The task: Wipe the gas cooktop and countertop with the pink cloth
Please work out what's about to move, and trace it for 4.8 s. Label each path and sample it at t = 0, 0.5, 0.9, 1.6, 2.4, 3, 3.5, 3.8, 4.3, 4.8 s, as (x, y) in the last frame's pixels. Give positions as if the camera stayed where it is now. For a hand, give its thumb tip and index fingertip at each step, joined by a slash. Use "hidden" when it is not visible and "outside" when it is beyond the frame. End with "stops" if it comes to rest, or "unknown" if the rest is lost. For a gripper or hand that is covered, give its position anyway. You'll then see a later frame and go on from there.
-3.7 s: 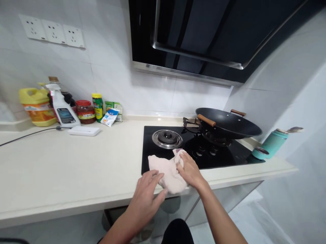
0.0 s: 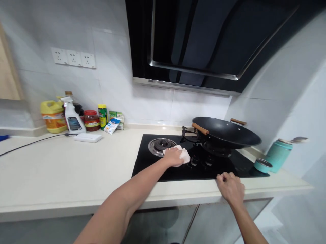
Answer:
pink cloth: (180, 155) (188, 185) (176, 181) (54, 189) (188, 172) (179, 179) (102, 182) (139, 189) (189, 191) (156, 190)
left hand: (185, 160)/(184, 150) (202, 200)/(199, 185) (184, 193)/(184, 178) (53, 191)/(50, 185) (191, 183)/(190, 172) (185, 192)/(185, 179) (99, 187)/(98, 181) (148, 198)/(145, 187) (196, 215)/(196, 181) (132, 182)/(134, 175)
right hand: (220, 175)/(221, 182) (221, 176)/(222, 182) (222, 176)/(223, 180) (224, 177)/(223, 180) (227, 186)/(224, 187) (228, 189)/(224, 188) (226, 188)/(224, 189) (219, 210)/(217, 209) (180, 218)/(188, 185) (152, 203)/(157, 185)

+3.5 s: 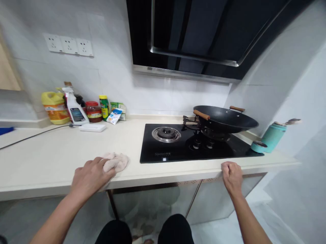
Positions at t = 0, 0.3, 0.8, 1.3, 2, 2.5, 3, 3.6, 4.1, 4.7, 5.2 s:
pink cloth: (113, 163) (148, 167) (193, 167) (163, 168) (197, 154) (232, 157) (150, 172) (178, 174) (229, 170) (257, 167) (195, 173)
left hand: (111, 167)/(109, 163) (156, 174)/(152, 166) (199, 185)/(198, 159) (141, 161)/(142, 156) (142, 162)/(142, 161) (142, 160)/(142, 160) (137, 156)/(140, 158) (141, 159)/(140, 160) (142, 161)/(140, 161) (144, 160)/(142, 160) (140, 173)/(143, 176)
right hand: (225, 165)/(222, 167) (219, 181)/(217, 181) (186, 188)/(192, 161) (160, 178)/(163, 164) (197, 158)/(202, 152) (232, 160)/(233, 157) (143, 187)/(149, 171) (184, 177)/(179, 171) (230, 173)/(232, 165) (255, 175)/(261, 162) (194, 179)/(197, 166)

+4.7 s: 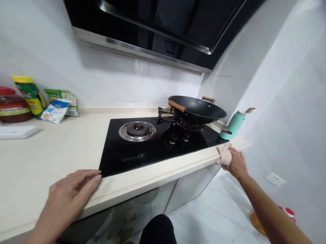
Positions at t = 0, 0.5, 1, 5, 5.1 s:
pink cloth: (225, 155) (172, 177) (87, 212) (127, 224) (113, 238)
left hand: (100, 179)/(100, 177) (87, 209)/(94, 210) (82, 227)/(102, 209) (133, 226)/(130, 219) (122, 222)/(122, 226)
right hand: (223, 162)/(227, 150) (171, 182)/(174, 169) (97, 217)/(84, 202) unknown

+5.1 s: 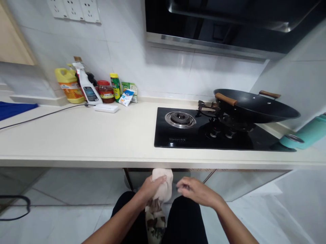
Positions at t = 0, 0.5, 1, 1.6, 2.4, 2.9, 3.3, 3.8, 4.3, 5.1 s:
pink cloth: (162, 184) (171, 189) (215, 182) (237, 211) (253, 205) (227, 197) (247, 208) (189, 160) (174, 151) (160, 142)
left hand: (169, 177)/(167, 181) (169, 191)/(169, 182) (200, 194)/(199, 197) (207, 176)/(210, 180) (204, 184)/(208, 187) (199, 184)/(200, 186) (193, 173)/(194, 175) (153, 126)/(152, 130) unknown
right hand: (177, 193)/(175, 190) (182, 171)/(180, 167) (223, 163)/(221, 164) (272, 189)/(264, 183) (317, 199)/(308, 195) (287, 206)/(282, 208) (312, 187)/(306, 187) (246, 133)/(241, 132) (192, 164)/(187, 157) (188, 203)/(186, 197)

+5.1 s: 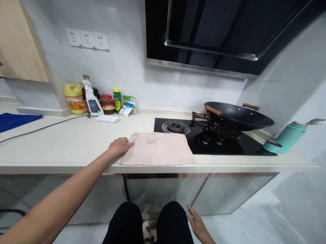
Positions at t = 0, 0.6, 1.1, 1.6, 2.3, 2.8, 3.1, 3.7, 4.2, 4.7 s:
pink cloth: (158, 149) (155, 148) (169, 145) (176, 149) (187, 147) (194, 133) (190, 126) (173, 119) (161, 122) (161, 130)
left hand: (135, 144)/(129, 146) (134, 137)/(133, 140) (170, 129)/(169, 128) (166, 134)/(170, 134) (197, 150)/(196, 141) (202, 133)/(201, 130) (195, 126)/(190, 120) (179, 119)/(176, 116) (166, 123)/(164, 119) (168, 128)/(165, 124)
right hand: (186, 212)/(184, 208) (188, 204)/(185, 202) (218, 146)/(215, 145) (212, 150)/(212, 148) stops

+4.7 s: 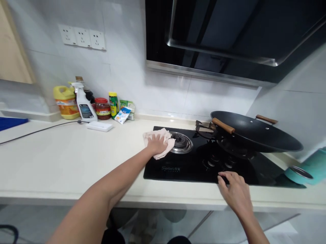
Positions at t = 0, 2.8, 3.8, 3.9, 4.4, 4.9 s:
pink cloth: (159, 143) (143, 135) (149, 142) (150, 136) (172, 127) (189, 134)
left hand: (167, 142)/(165, 136) (152, 135)/(152, 133) (160, 140)/(160, 136) (161, 134)/(160, 131) (184, 127)/(179, 125) (204, 136)/(197, 132)

